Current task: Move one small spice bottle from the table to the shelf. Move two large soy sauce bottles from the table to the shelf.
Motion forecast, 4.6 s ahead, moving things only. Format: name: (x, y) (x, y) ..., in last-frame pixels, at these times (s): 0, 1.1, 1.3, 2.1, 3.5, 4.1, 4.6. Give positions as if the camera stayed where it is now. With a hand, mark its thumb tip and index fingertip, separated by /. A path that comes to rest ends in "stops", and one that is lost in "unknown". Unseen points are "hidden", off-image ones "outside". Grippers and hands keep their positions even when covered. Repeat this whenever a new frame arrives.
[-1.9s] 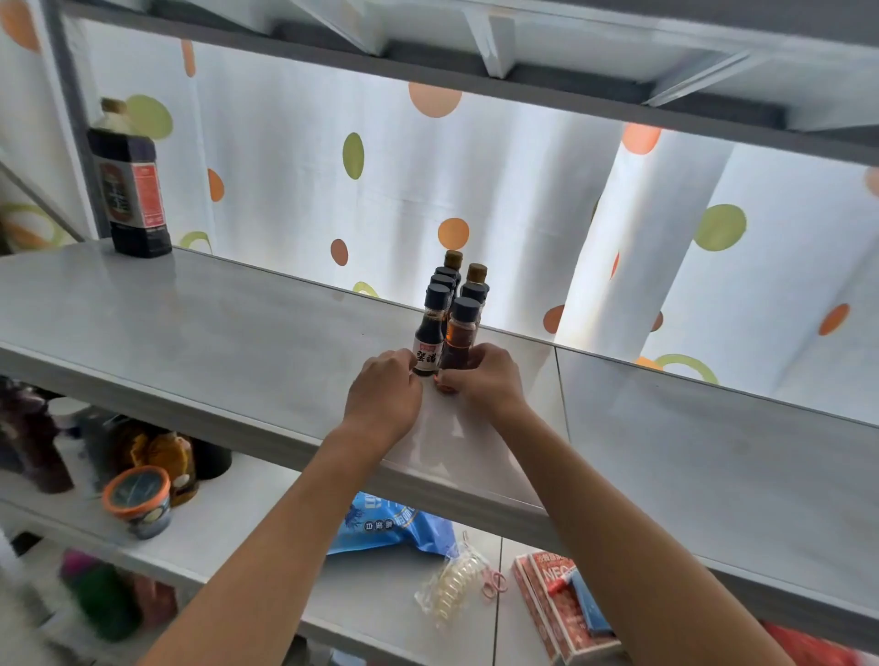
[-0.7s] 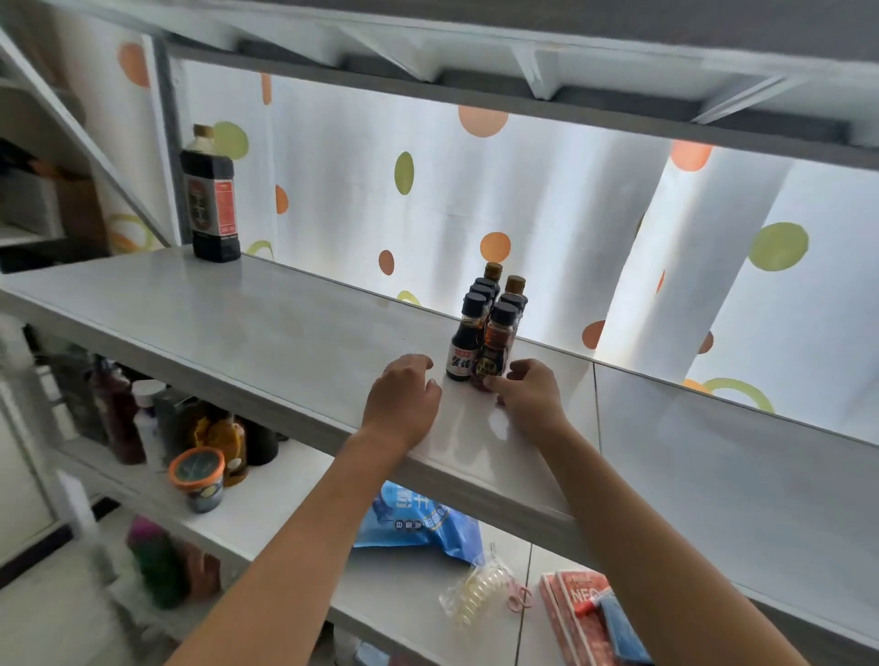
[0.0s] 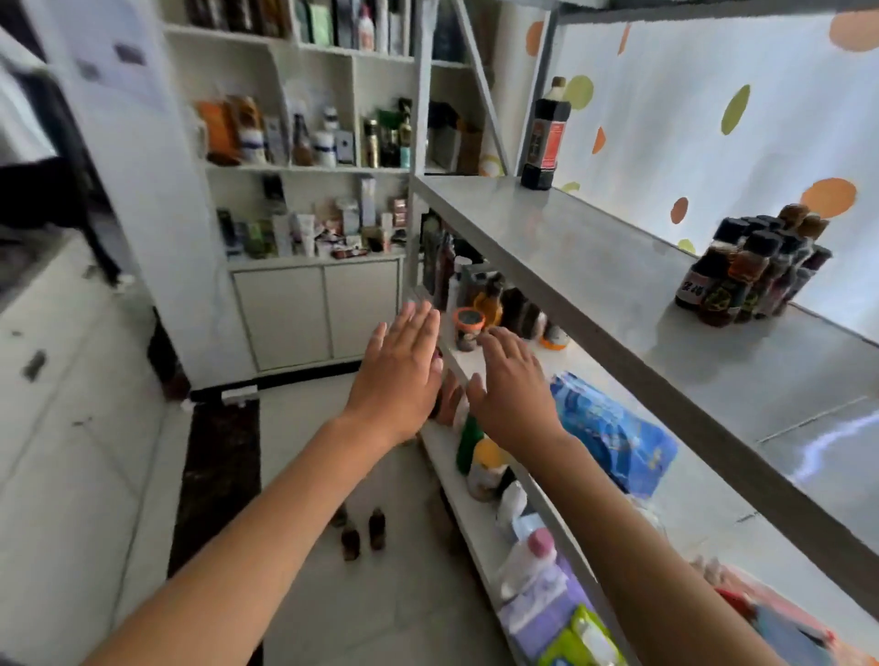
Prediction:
left hand: (438, 350)/(431, 299) outside unknown
right hand: (470, 371)/(477, 330) outside outside outside outside outside outside

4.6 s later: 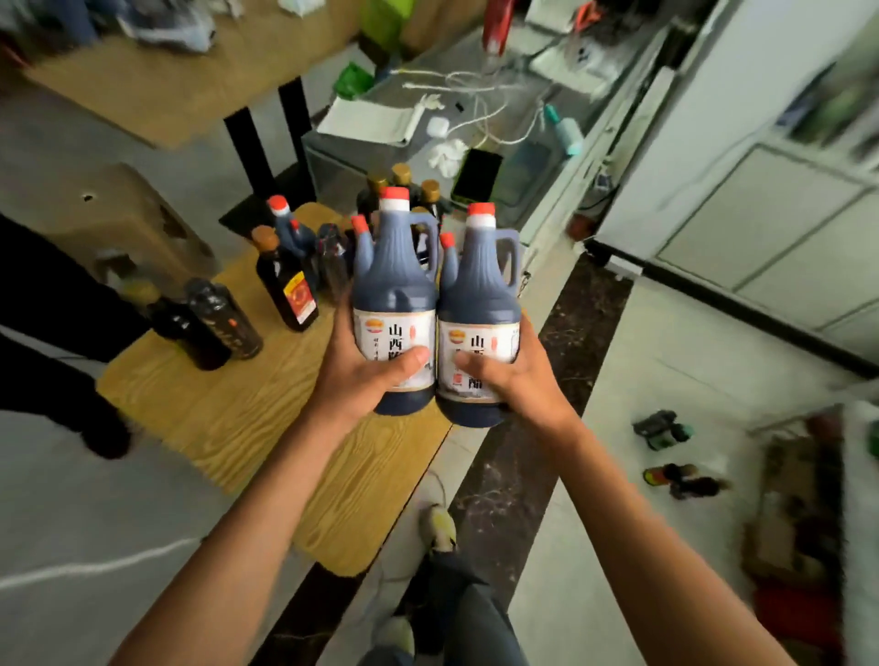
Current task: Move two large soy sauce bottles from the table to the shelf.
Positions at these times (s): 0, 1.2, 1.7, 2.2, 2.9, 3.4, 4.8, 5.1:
dark vinegar jug with red cap: (394, 310) outside hidden outside outside outside outside outside
dark vinegar jug with red cap: (478, 323) outside hidden outside hidden outside outside outside
left hand: (428, 362)/(381, 290) outside unknown
right hand: (454, 360)/(482, 312) outside unknown

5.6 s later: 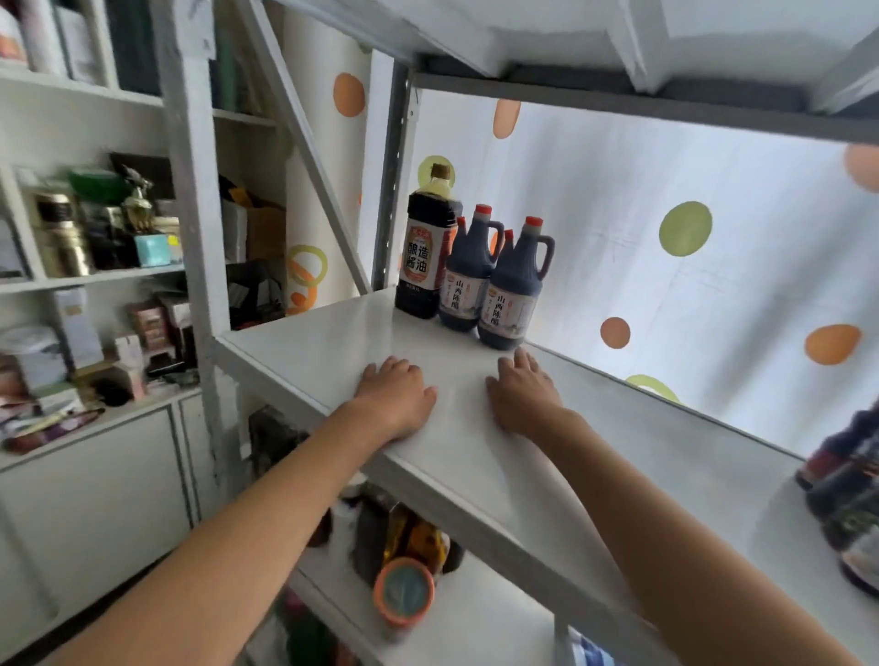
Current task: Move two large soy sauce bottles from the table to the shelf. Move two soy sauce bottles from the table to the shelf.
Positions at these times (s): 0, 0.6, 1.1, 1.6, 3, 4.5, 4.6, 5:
left hand: (432, 384)/(414, 369) outside/(224, 593) unknown
right hand: (488, 374)/(505, 360) outside/(282, 566) unknown

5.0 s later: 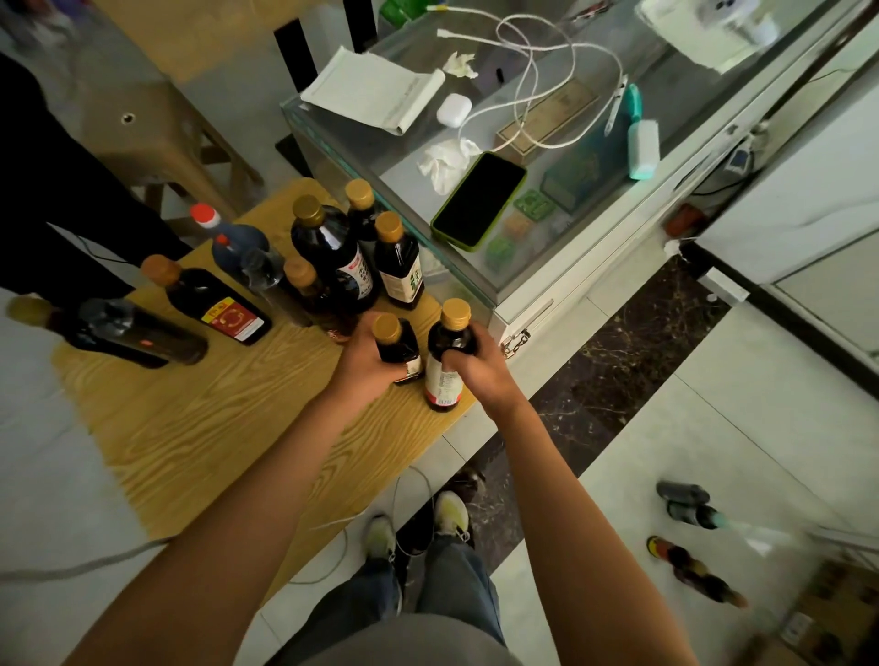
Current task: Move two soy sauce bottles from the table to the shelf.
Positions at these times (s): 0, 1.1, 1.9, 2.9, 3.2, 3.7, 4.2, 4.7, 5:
square soy sauce bottle with cream and green label: (397, 352) (396, 349) (744, 611) hidden hidden hidden hidden hidden hidden
round soy sauce bottle with white and red label: (448, 357) (440, 388) outside hidden hidden hidden hidden hidden hidden
left hand: (413, 370)/(397, 327) (417, 370)/(401, 325) outside/(840, 552) unknown
right hand: (439, 365)/(443, 333) (439, 364)/(444, 356) (877, 651)/(832, 609) unknown

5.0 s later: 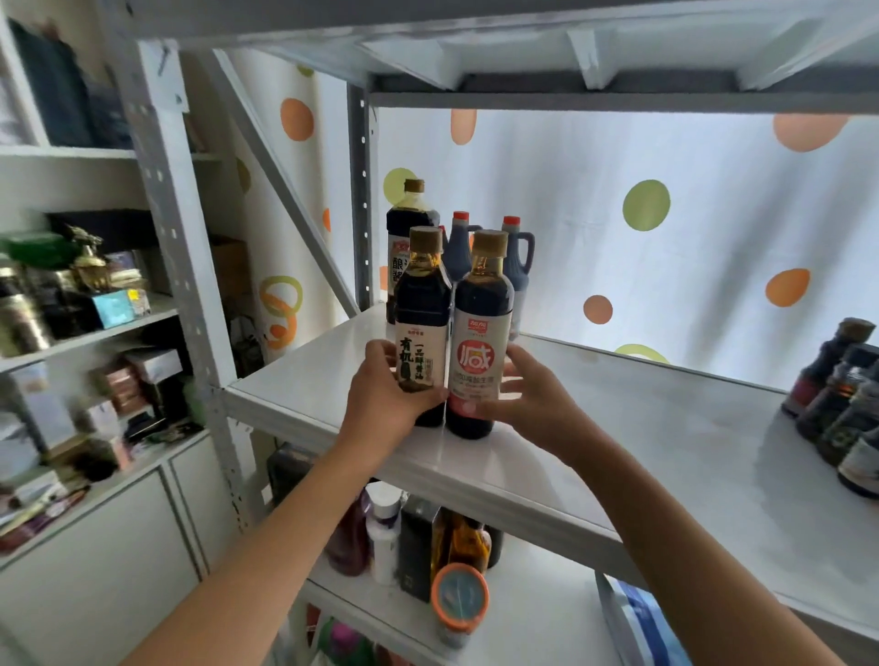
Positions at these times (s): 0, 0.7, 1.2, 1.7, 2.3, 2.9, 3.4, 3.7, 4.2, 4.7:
square soy sauce bottle with cream and green label: (422, 330) (392, 290) (397, 277) (397, 275) (397, 287) stops
round soy sauce bottle with white and red label: (479, 338) (435, 295) (436, 280) (435, 277) (435, 293) stops
left hand: (448, 390)/(404, 354) (412, 337)/(389, 316) (412, 319)/(390, 306) (413, 320)/(388, 308) (418, 386)/(401, 376) (410, 506)/(382, 451) outside unknown
right hand: (462, 407)/(478, 345) (423, 358)/(442, 336) (425, 336)/(442, 321) (429, 336)/(443, 321) (461, 389)/(468, 365) (434, 508)/(428, 449) outside unknown

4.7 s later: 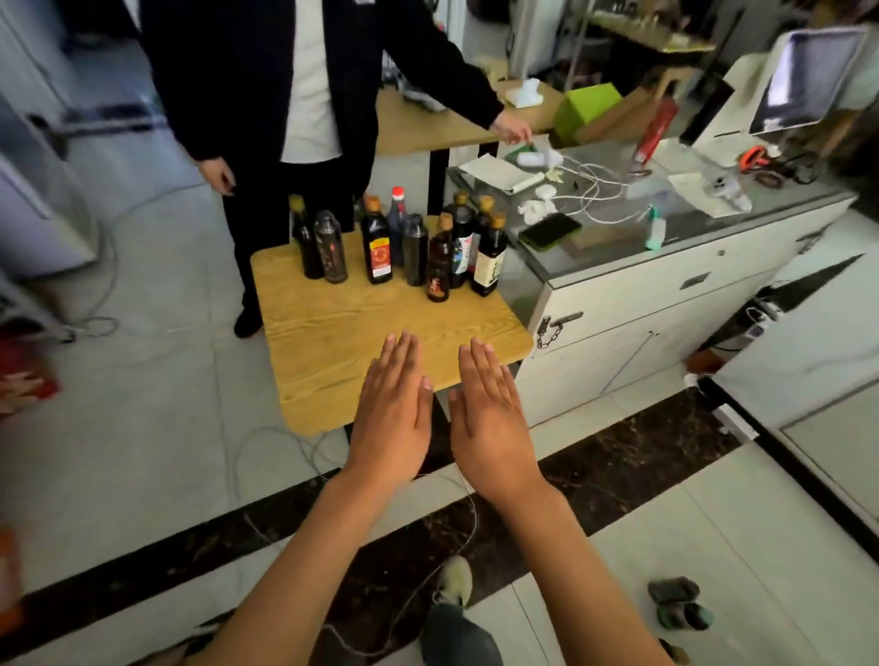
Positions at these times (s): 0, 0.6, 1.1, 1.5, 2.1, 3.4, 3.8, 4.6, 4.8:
soy sauce bottle with red and yellow label: (376, 242) (376, 242) (376, 240) (377, 247) (382, 267) (746, 353) outside hidden hidden
amber sesame oil bottle with red label: (439, 260) (439, 260) (442, 256) (446, 268) (446, 289) (822, 419) outside hidden hidden
left hand: (426, 375)/(412, 330) (403, 248)/(393, 223) (380, 238)/(371, 232) (384, 238)/(369, 225) (388, 254)/(380, 240) (792, 324)/(820, 302) outside unknown
right hand: (456, 384)/(467, 340) (438, 259)/(443, 242) (426, 247)/(434, 242) (425, 243)/(439, 249) (437, 257)/(457, 263) outside/(876, 379) outside unknown

